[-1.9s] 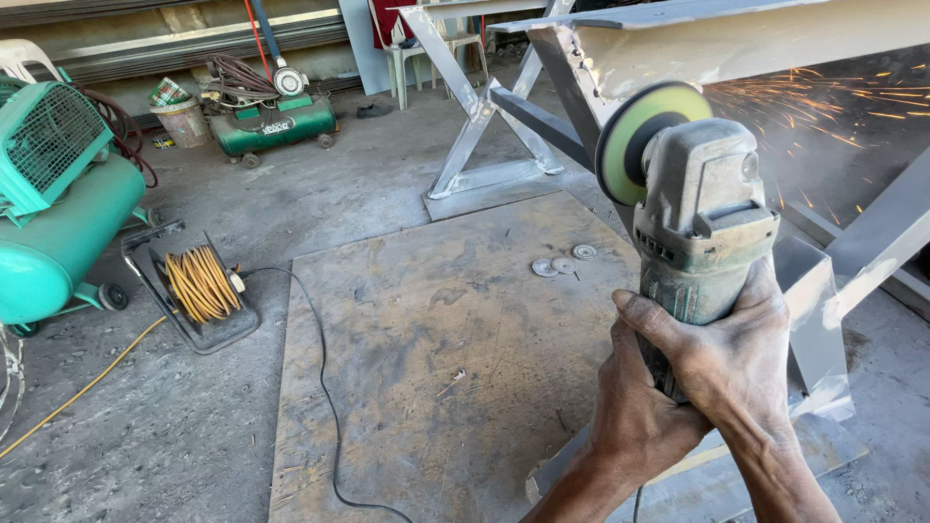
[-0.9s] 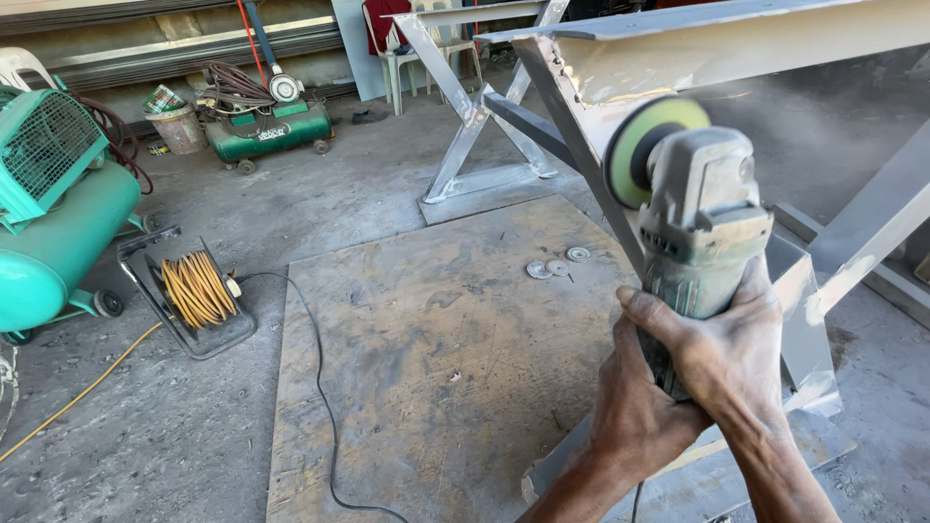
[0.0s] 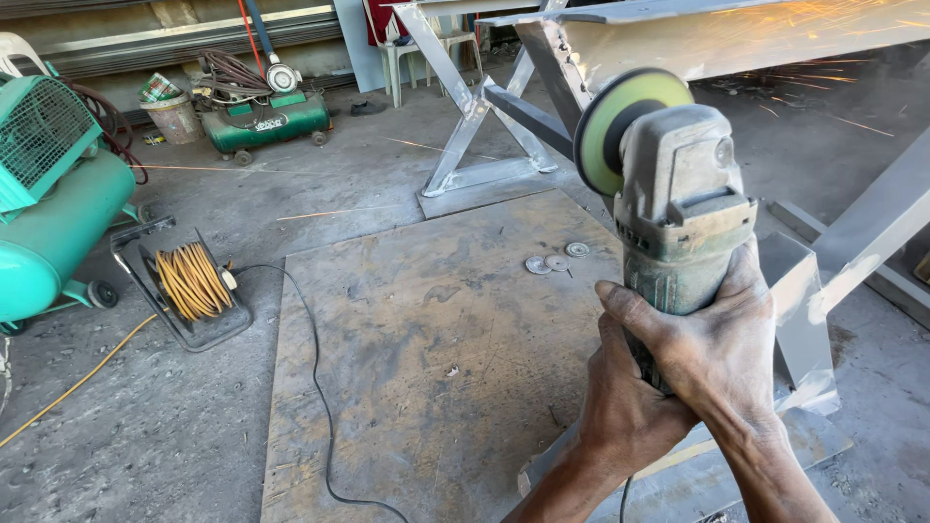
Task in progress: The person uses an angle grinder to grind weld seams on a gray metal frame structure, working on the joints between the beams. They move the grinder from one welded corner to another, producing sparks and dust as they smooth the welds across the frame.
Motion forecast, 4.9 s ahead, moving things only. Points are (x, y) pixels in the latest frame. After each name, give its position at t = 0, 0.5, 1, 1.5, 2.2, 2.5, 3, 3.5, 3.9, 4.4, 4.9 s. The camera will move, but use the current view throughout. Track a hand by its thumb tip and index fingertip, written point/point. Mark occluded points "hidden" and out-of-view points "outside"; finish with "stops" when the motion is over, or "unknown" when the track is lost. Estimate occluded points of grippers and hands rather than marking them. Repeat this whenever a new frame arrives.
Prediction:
gray and teal angle grinder with green disc: (677, 230) (699, 252) (716, 243) (715, 244) (678, 251) (684, 228) (664, 231) (640, 236) (660, 242) (671, 235) (678, 237)
left hand: (717, 387)/(638, 299) (726, 408)/(647, 315) (732, 409)/(656, 310) (741, 415)/(655, 311) (704, 421)/(622, 316) (708, 405)/(628, 303) (695, 400)/(615, 306) (687, 401)/(609, 314) (694, 401)/(617, 313) (701, 398)/(626, 306) (706, 402)/(632, 311)
right hand: (614, 299)/(676, 242) (637, 309)/(684, 268) (647, 307)/(695, 263) (648, 302)/(694, 258) (612, 298)/(666, 258) (618, 281)/(677, 245) (603, 291)/(658, 246) (583, 302)/(627, 251) (598, 296)/(649, 257) (606, 290)/(658, 246) (614, 290)/(666, 243)

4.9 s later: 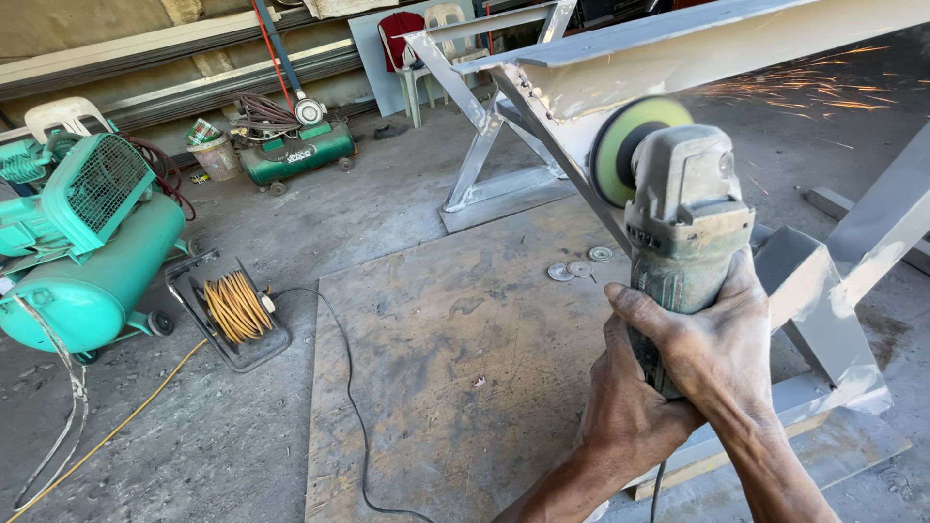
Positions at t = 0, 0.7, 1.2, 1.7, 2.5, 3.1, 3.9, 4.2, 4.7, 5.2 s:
gray and teal angle grinder with green disc: (683, 238) (643, 255) (675, 228) (692, 248) (694, 294) (677, 298) (685, 263) (705, 263) (768, 260) (839, 216)
left hand: (724, 404)/(646, 315) (707, 396)/(633, 323) (714, 391)/(643, 301) (733, 400)/(645, 311) (730, 445)/(648, 340) (706, 448)/(623, 345) (713, 422)/(633, 328) (727, 428)/(637, 317) (838, 438)/(708, 315) outside/(798, 273)
right hand: (619, 296)/(670, 245) (587, 313)/(643, 251) (610, 285)/(668, 240) (631, 305)/(681, 254) (630, 334)/(672, 307) (606, 339)/(656, 310) (621, 314)/(672, 277) (635, 307)/(685, 274) (733, 305)/(743, 267) (838, 243)/(798, 242)

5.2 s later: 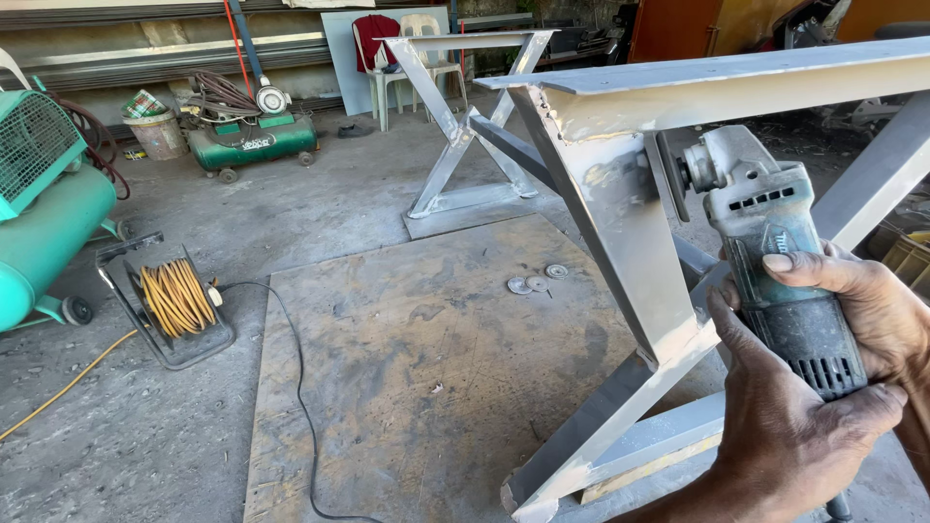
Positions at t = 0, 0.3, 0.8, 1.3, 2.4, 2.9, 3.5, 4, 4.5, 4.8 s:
gray and teal angle grinder with green disc: (767, 250) (765, 244) (761, 246) (751, 239) (650, 312) (645, 264) (631, 265) (621, 272) (645, 258) (649, 262)
left hand: (888, 393)/(735, 295) (890, 386)/(754, 277) (895, 384)/(745, 288) (878, 377)/(720, 296) (678, 438)/(622, 343) (652, 408)/(598, 314) (656, 409)/(596, 315) (660, 413)/(600, 310) (660, 404)/(603, 317) (667, 408)/(610, 317)
right hand: (765, 273)/(732, 270) (765, 263)/(732, 264) (760, 268)/(731, 272) (756, 263)/(723, 268) (603, 352)/(640, 317) (588, 309)/(642, 265) (577, 312)/(628, 265) (569, 314)/(616, 262) (588, 307)/(639, 269) (595, 309)/(642, 272)

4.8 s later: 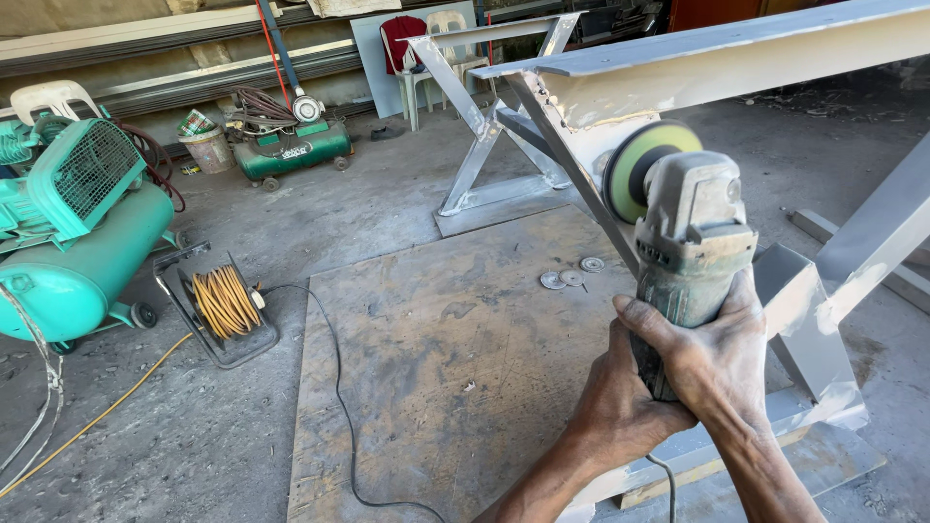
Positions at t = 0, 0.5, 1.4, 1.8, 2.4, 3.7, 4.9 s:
gray and teal angle grinder with green disc: (686, 254) (663, 255) (664, 267) (661, 260) (647, 268) (661, 253) (645, 260)
left hand: (710, 415)/(645, 315) (706, 422)/(640, 314) (714, 426)/(648, 303) (705, 426)/(644, 308) (704, 426)/(642, 308) (705, 426)/(645, 310) (690, 418)/(629, 308)
right hand: (625, 308)/(678, 265) (605, 316)/(661, 274) (602, 316)/(661, 266) (600, 314)/(659, 271) (588, 322)/(641, 268) (601, 314)/(659, 268) (585, 318)/(639, 271)

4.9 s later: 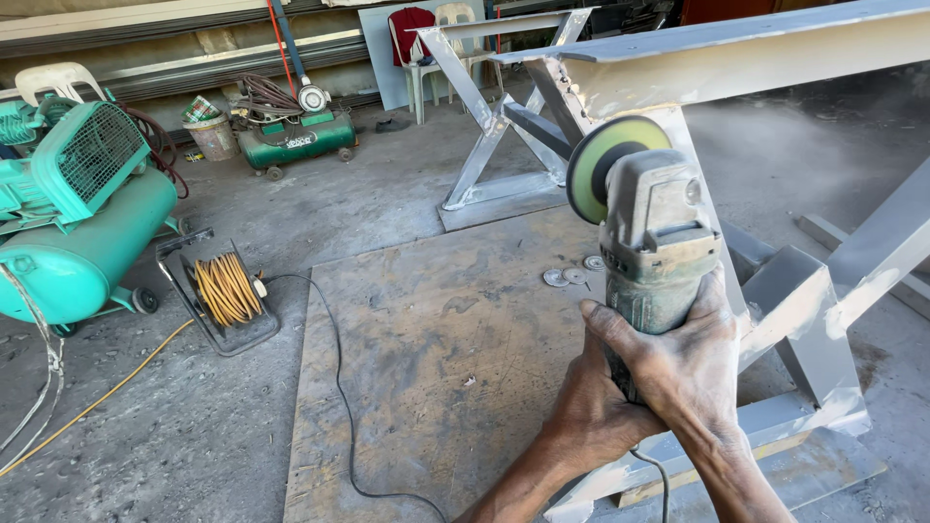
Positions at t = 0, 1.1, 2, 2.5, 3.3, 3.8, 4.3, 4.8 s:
gray and teal angle grinder with green disc: (654, 257) (653, 256) (714, 254) (738, 370) (845, 427) (703, 454) (652, 462) (604, 445)
left hand: (694, 417)/(635, 306) (703, 412)/(651, 314) (713, 427)/(659, 326) (710, 522)/(676, 404) outside/(727, 416) outside/(636, 459) outside/(595, 474) outside/(570, 481)
right hand: (592, 314)/(648, 269) (598, 320)/(643, 280) (646, 303)/(693, 270) (673, 398)/(721, 369) (786, 436)/(797, 426) (648, 472)/(688, 458) (617, 481)/(632, 464) (571, 469)/(598, 442)

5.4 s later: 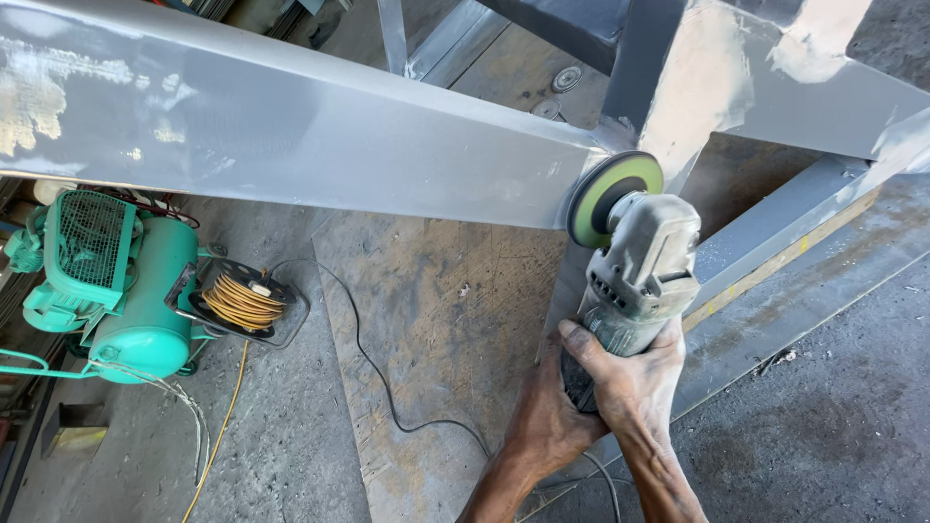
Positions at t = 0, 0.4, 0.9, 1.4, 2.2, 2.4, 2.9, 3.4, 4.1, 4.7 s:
gray and teal angle grinder with green disc: (634, 283) (634, 280) (633, 273) (632, 291) (660, 294) (640, 287) (640, 280) (648, 270) (671, 283) (660, 293)
left hand: (626, 414)/(574, 328) (641, 411)/(591, 323) (658, 407)/(608, 317) (651, 402)/(622, 333) (657, 417)/(620, 340) (663, 411)/(626, 336) (661, 410)/(622, 333) (667, 402)/(610, 324) (652, 407)/(598, 325) (653, 416)/(600, 338)
right hand: (568, 335)/(610, 300) (575, 329)/(626, 290) (578, 324)/(635, 281) (577, 334)/(636, 298) (596, 334)/(654, 304) (584, 338)/(639, 301) (581, 331)/(640, 293) (588, 326)/(637, 285) (603, 326)/(647, 296) (597, 337)/(641, 308)

